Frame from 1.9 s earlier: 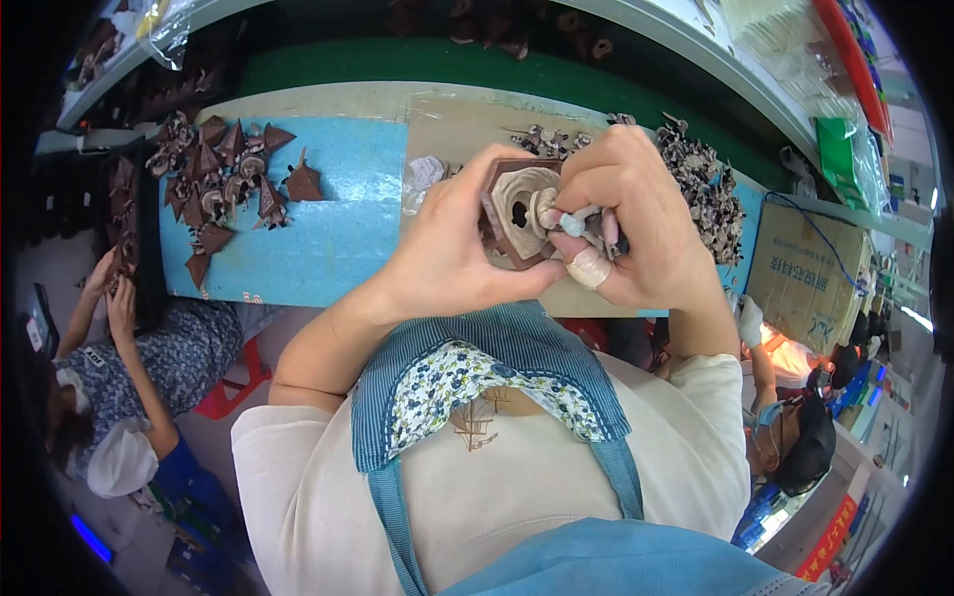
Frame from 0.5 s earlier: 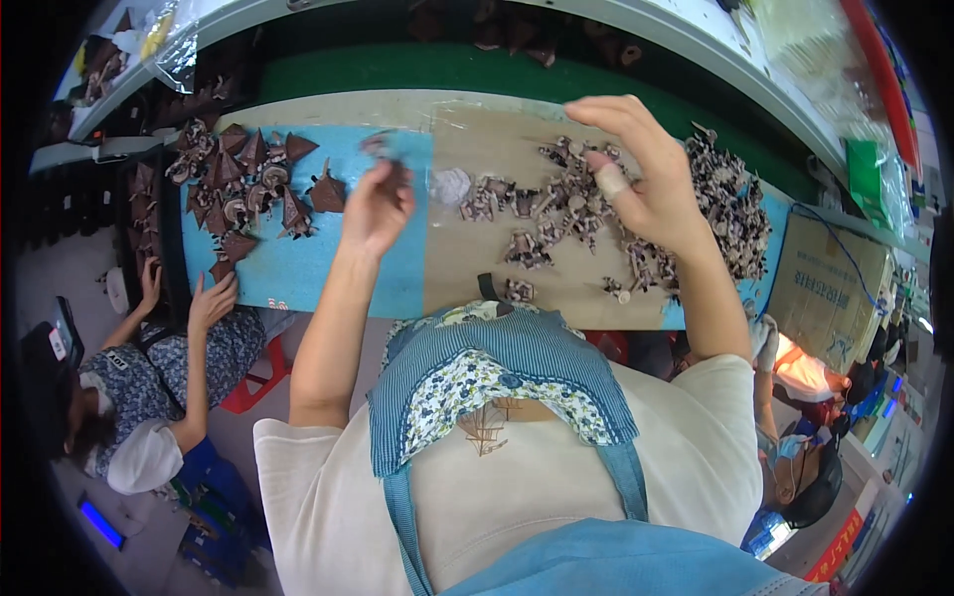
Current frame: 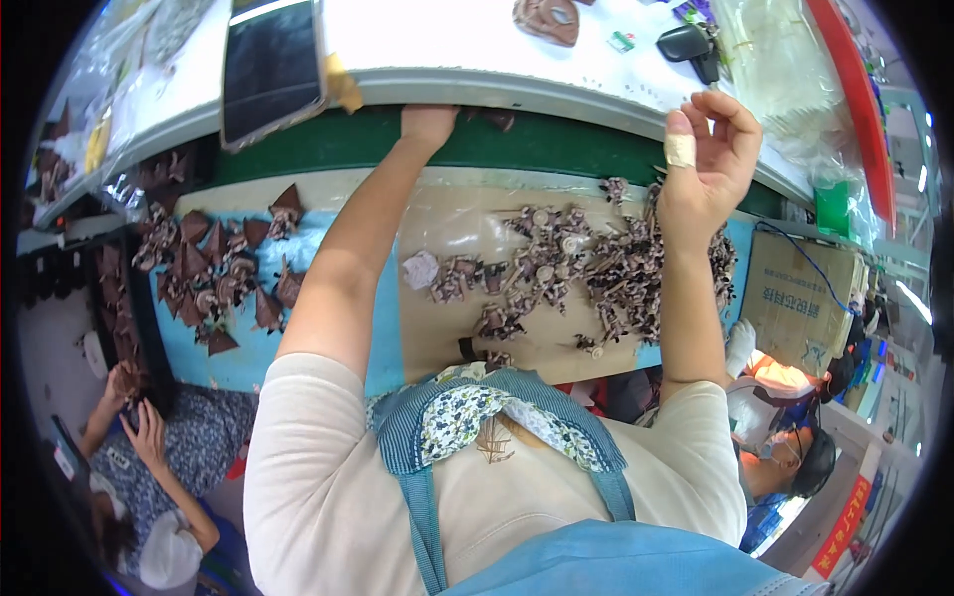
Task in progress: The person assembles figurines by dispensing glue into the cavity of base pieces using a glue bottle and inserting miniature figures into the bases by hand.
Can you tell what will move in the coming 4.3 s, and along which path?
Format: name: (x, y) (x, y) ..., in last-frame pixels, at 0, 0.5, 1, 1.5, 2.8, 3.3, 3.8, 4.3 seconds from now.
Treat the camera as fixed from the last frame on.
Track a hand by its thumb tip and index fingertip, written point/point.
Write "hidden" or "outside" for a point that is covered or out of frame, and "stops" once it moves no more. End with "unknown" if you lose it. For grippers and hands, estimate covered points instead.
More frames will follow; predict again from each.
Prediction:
brown hexagonal cone base: hidden (449, 211) (479, 327) (512, 373) (373, 279) (408, 302) (423, 299) (475, 374)
translucent glue bottle: hidden (644, 64) (631, 309) (623, 400) hidden hidden hidden hidden
miniature figure: hidden hidden hidden hidden hidden hidden (537, 251) (567, 364)
left hand: (456, 108)/(449, 89) (407, 191)/(454, 176) (454, 280)/(504, 297) (547, 424)/(529, 330) (410, 304)/(351, 248) (465, 283)/(370, 302) (481, 337)/(375, 274) (540, 391)/(497, 346)
right hand: (672, 116)/(709, 97) (626, 74)/(667, 46) (631, 326)/(628, 277) (619, 408)/(629, 391) (615, 19)/outside (464, 272)/(472, 245) (516, 271)/(528, 240) (544, 392)/(554, 351)

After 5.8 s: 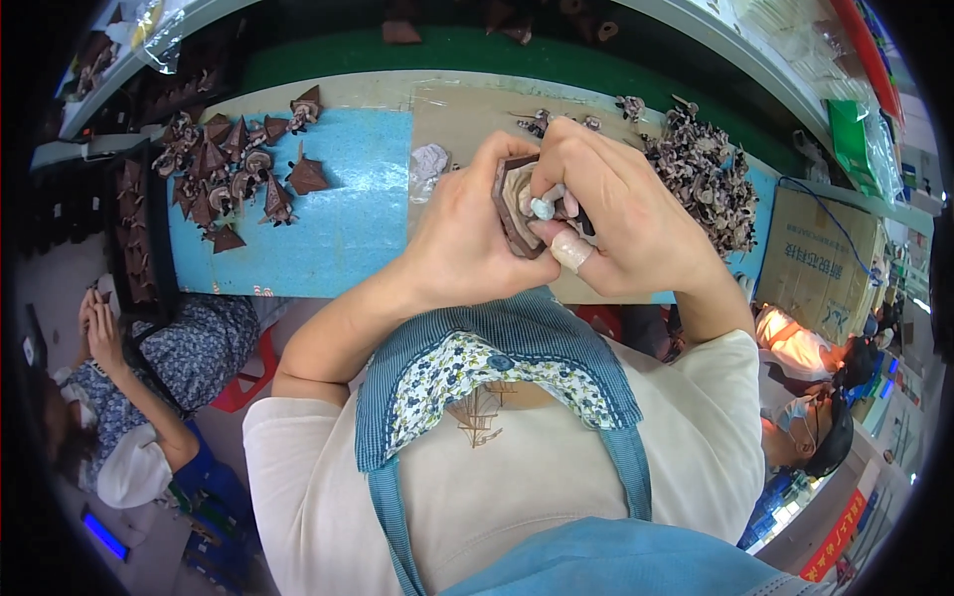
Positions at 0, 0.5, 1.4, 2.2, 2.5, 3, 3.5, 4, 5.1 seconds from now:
brown hexagonal cone base: (520, 206) (494, 207) (479, 160) hidden hidden hidden hidden hidden hidden
translucent glue bottle: hidden hidden hidden hidden hidden outside (611, 169) (610, 202) hidden
miniature figure: (555, 207) (516, 194) (501, 140) hidden hidden hidden hidden hidden hidden
brown hexagonal cone base: (400, 30) (400, 30) (400, 30) (402, 71) (404, 85) (407, 112) (479, 161) (500, 185) (348, 105)
left hand: (554, 254)/(536, 165) (487, 246)/(525, 193) (509, 194)/(482, 116) (404, 91)/(396, 64) (410, 90)/(403, 84) (396, 90)/(416, 99) (526, 236)/(502, 135) (543, 265)/(518, 152) (407, 116)/(336, 70)
right hand: (563, 232)/(555, 196) (555, 193)/(503, 185) (504, 127)/(514, 120) (575, 57)/(571, 40) outside outside (603, 194)/(609, 141) (612, 224)/(611, 181) outside

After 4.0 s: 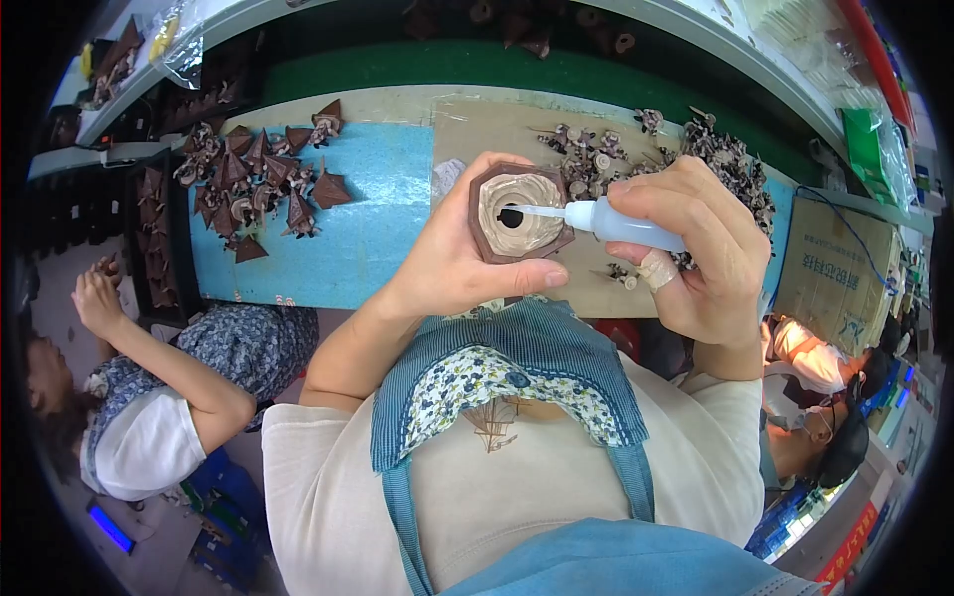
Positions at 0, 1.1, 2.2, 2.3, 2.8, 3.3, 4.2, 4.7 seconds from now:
brown hexagonal cone base: (519, 213) (376, 141) (357, 136) (364, 124) (550, 191) (543, 193) (553, 193) (550, 220)
miniature figure: hidden hidden (546, 144) (576, 142) (627, 194) (574, 206) (593, 191) (586, 199)
left hand: (562, 284)/(538, 171) (429, 136)/(357, 92) (424, 149)/(318, 86) (404, 170)/(355, 70) (587, 232)/(551, 151) (573, 210)/(541, 153) (587, 231)/(562, 158) (579, 270)/(578, 195)
right hand: (628, 245)/(627, 204) outside (541, 152)/(556, 125) (575, 154)/(585, 108) (604, 211)/(624, 162) (565, 217)/(575, 173) (570, 206)/(607, 148) (572, 229)/(585, 193)

